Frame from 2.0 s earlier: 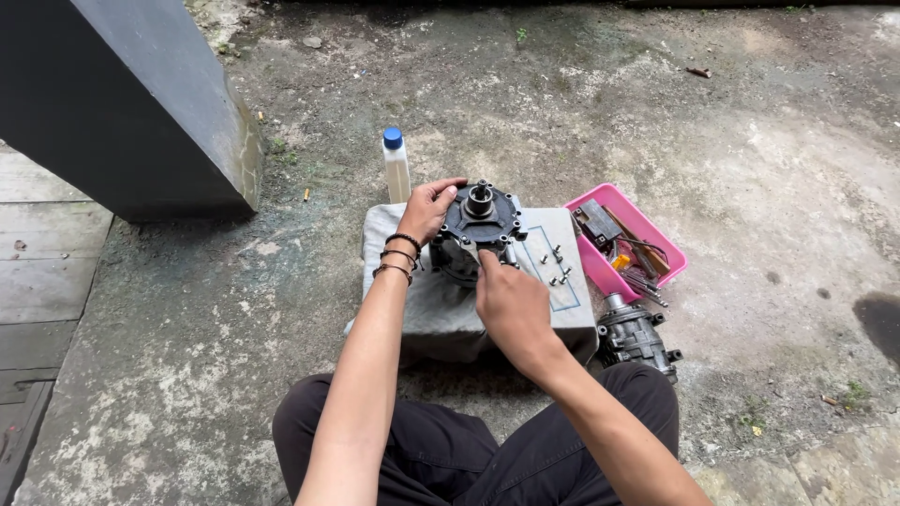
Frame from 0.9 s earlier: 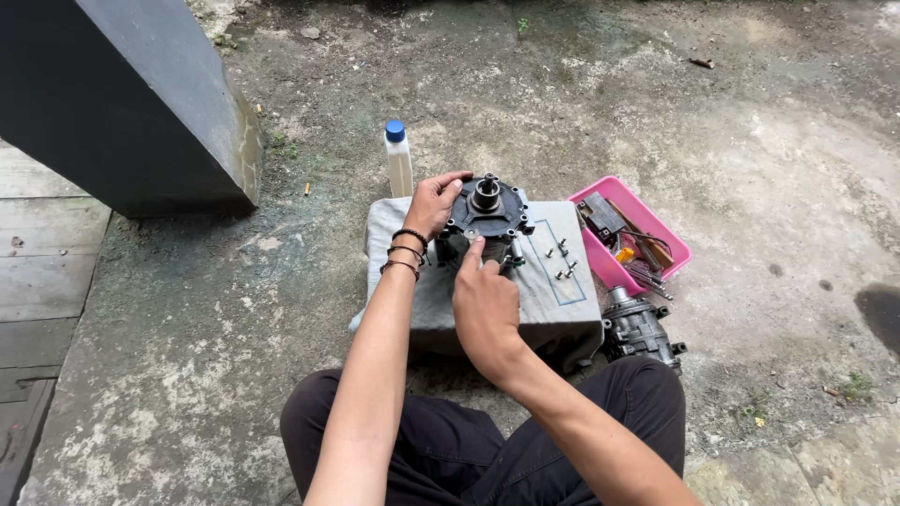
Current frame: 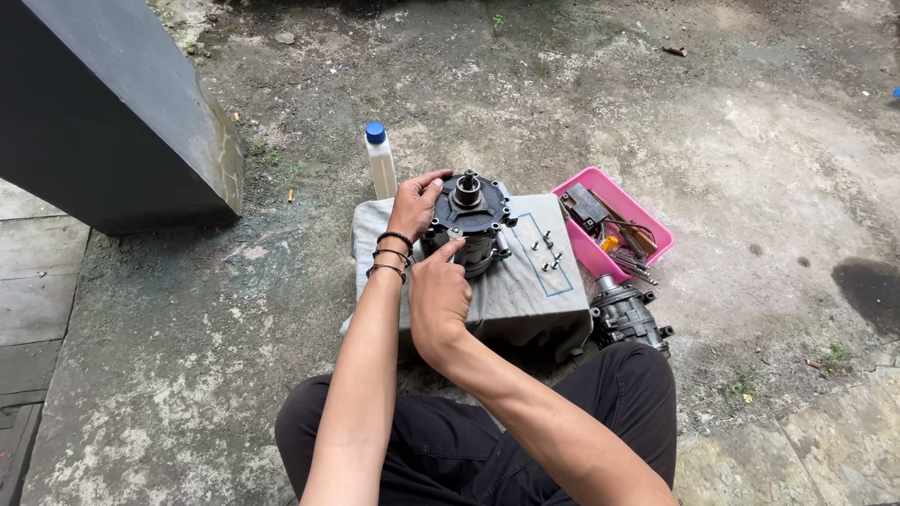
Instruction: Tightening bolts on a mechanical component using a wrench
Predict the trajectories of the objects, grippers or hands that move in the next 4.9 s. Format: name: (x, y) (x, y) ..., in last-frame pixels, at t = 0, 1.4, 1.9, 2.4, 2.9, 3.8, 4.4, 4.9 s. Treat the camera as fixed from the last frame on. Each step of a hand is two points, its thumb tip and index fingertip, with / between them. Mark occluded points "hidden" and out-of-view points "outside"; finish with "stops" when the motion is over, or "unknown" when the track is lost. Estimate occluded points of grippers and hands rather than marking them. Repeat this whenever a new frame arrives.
silver wrench: (454, 238) (468, 241) (458, 264) (459, 260) (473, 250) (458, 243) (473, 239) (480, 247)
left hand: (437, 186)/(451, 173) (482, 193)/(479, 191) (497, 203)/(491, 165) (494, 201)/(472, 174) (492, 200)/(468, 180) (482, 198)/(463, 175) (492, 194)/(487, 173) (501, 202)/(499, 182)
right hand: (449, 271)/(464, 239) (477, 274)/(482, 247) (453, 269)/(445, 257) (459, 271)/(444, 263) (474, 261)/(467, 257) (456, 275)/(463, 261) (475, 276)/(482, 255) (507, 275)/(506, 260)

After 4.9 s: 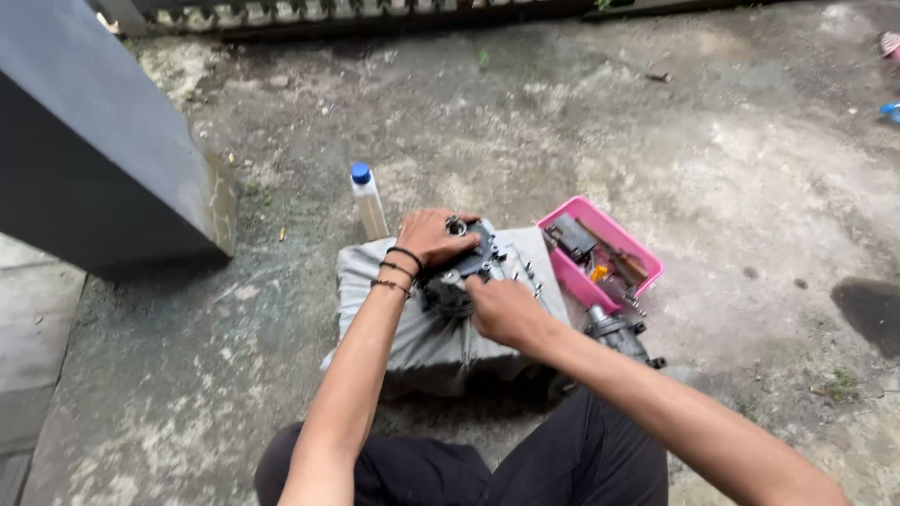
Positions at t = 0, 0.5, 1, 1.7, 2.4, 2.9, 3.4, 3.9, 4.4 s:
silver wrench: (458, 282) (468, 283) (467, 279) (441, 309) (437, 297) (440, 290) (446, 285) (456, 290) (470, 277)
right hand: (486, 310)/(485, 294) (478, 296)/(497, 299) (476, 285)/(494, 287) (437, 302)/(433, 300) (431, 298)/(425, 294) (428, 291)/(424, 284) (439, 291)/(432, 288) (449, 293)/(442, 297) (481, 289)/(487, 299)

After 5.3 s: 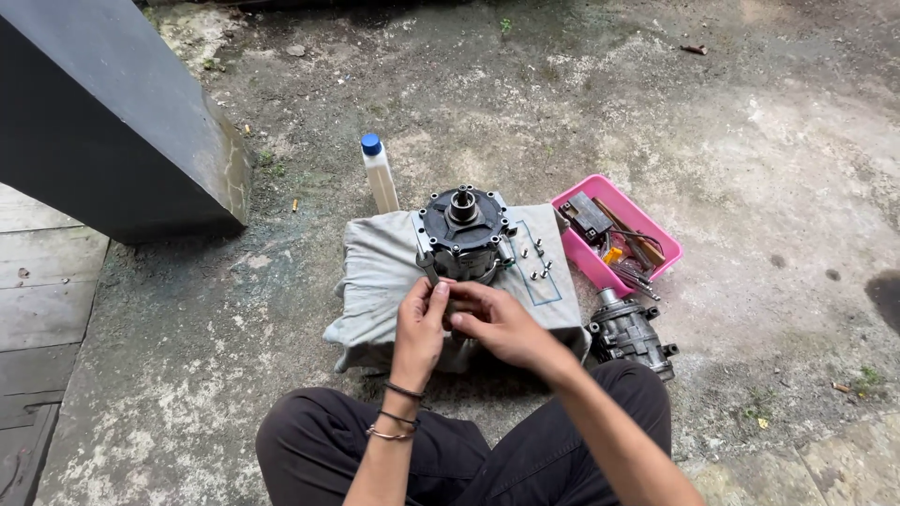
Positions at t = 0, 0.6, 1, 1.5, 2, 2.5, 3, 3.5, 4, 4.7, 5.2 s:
silver wrench: (447, 285) (435, 263) (428, 241) (433, 240) (436, 234) (437, 242) (447, 255) (436, 251) (409, 251) (431, 236) (450, 253)
left hand: (441, 284)/(456, 283) (428, 272)/(439, 290) (417, 245)/(408, 264) (432, 233)/(405, 252) (433, 219)/(417, 231) (433, 238)/(413, 235) (448, 265)/(437, 267) (427, 262)/(421, 264) (401, 260)/(397, 250) (423, 230)/(409, 221) (454, 276)/(444, 269)
right hand: (453, 323)/(444, 290) (465, 271)/(464, 199) (465, 270)/(460, 196) (464, 271)/(459, 195) (465, 268)/(461, 196) stops

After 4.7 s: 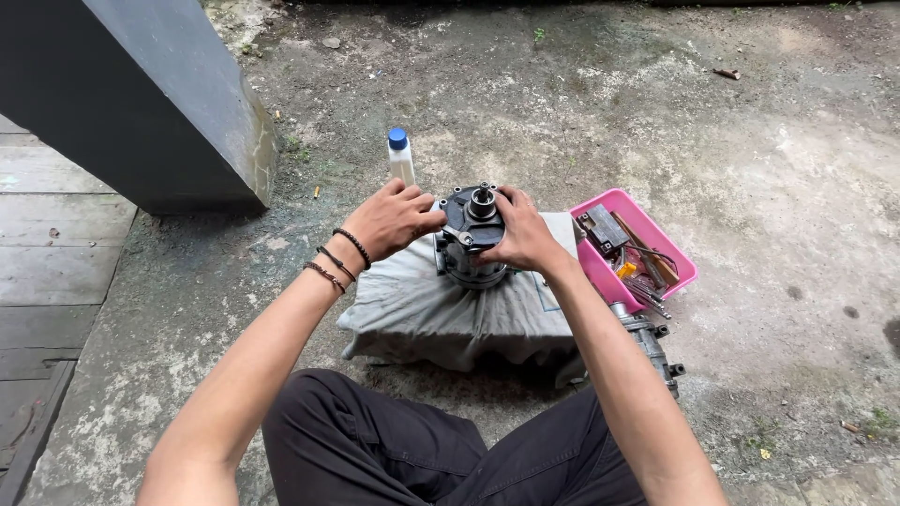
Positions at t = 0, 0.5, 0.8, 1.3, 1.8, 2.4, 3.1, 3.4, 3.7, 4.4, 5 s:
silver wrench: (450, 232) (467, 251) (460, 255) (433, 225) (454, 227) (452, 228) (458, 258) (441, 247) (441, 227) (448, 234) (450, 232)
left hand: (443, 226)/(430, 216) (470, 273)/(459, 267) (463, 271)/(448, 266) (417, 222)/(419, 218) (439, 218)/(427, 224) (441, 218)/(425, 226) (466, 273)/(458, 283) (433, 256)/(430, 249) (433, 230)/(429, 220) (445, 235)/(435, 224) (445, 233)/(439, 226)

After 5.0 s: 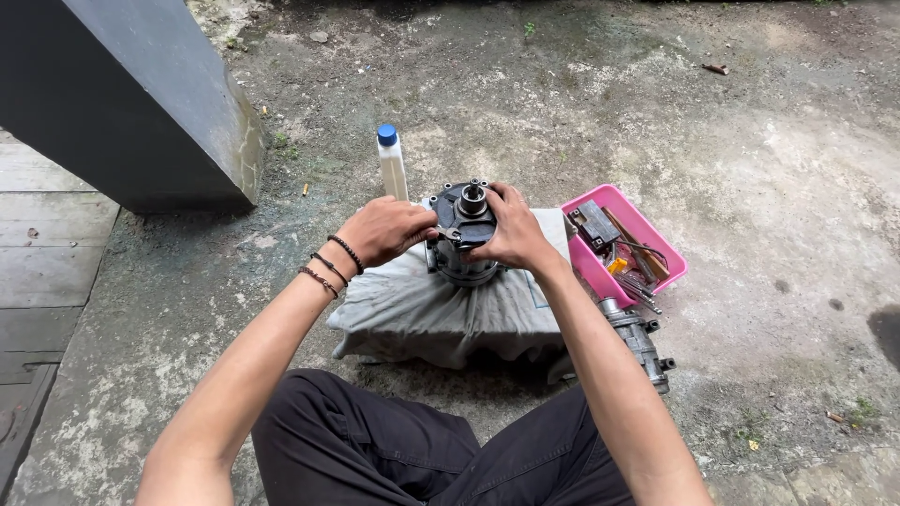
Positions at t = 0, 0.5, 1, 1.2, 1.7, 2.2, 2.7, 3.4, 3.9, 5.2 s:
silver wrench: (440, 231) (439, 233) (451, 248) (440, 251) (440, 228) (445, 229) (441, 230) (444, 233) (457, 261) (443, 230)
left hand: (435, 232)/(428, 225) (434, 234)/(426, 226) (450, 266)/(441, 258) (427, 273)/(423, 250) (427, 229)/(424, 222) (433, 226)/(427, 221) (428, 229)/(423, 225) (430, 234)/(425, 229) (448, 277)/(448, 273) (434, 228)/(425, 224)

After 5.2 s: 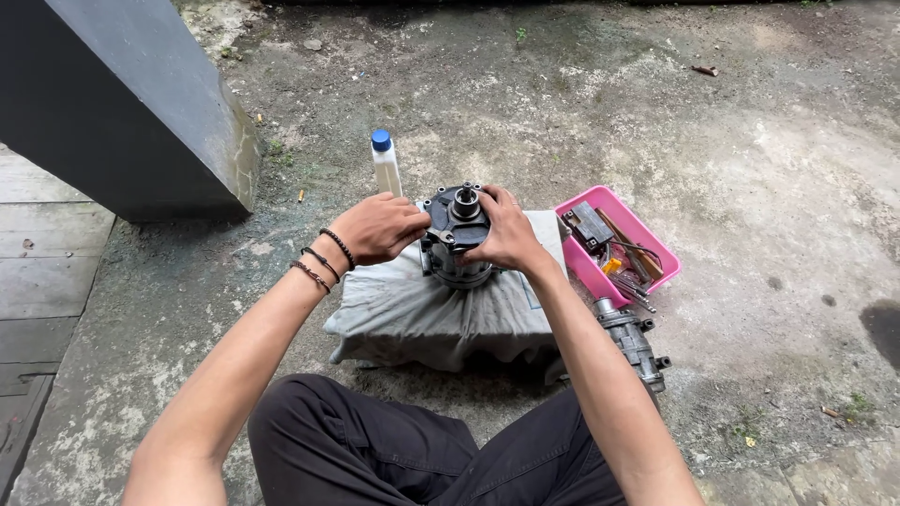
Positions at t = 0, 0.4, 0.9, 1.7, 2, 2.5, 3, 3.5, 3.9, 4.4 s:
silver wrench: (435, 233) (435, 238) (436, 246) (439, 232) (445, 245) (429, 233) (438, 235) (439, 236) (449, 251) (430, 233)
left hand: (426, 231)/(417, 227) (421, 239)/(418, 236) (428, 261)/(420, 260) (432, 232)/(421, 226) (443, 261)/(430, 263) (424, 248)/(412, 242) (429, 234)/(427, 225) (436, 234)/(425, 228) (455, 264)/(443, 267) (421, 240)/(415, 238)

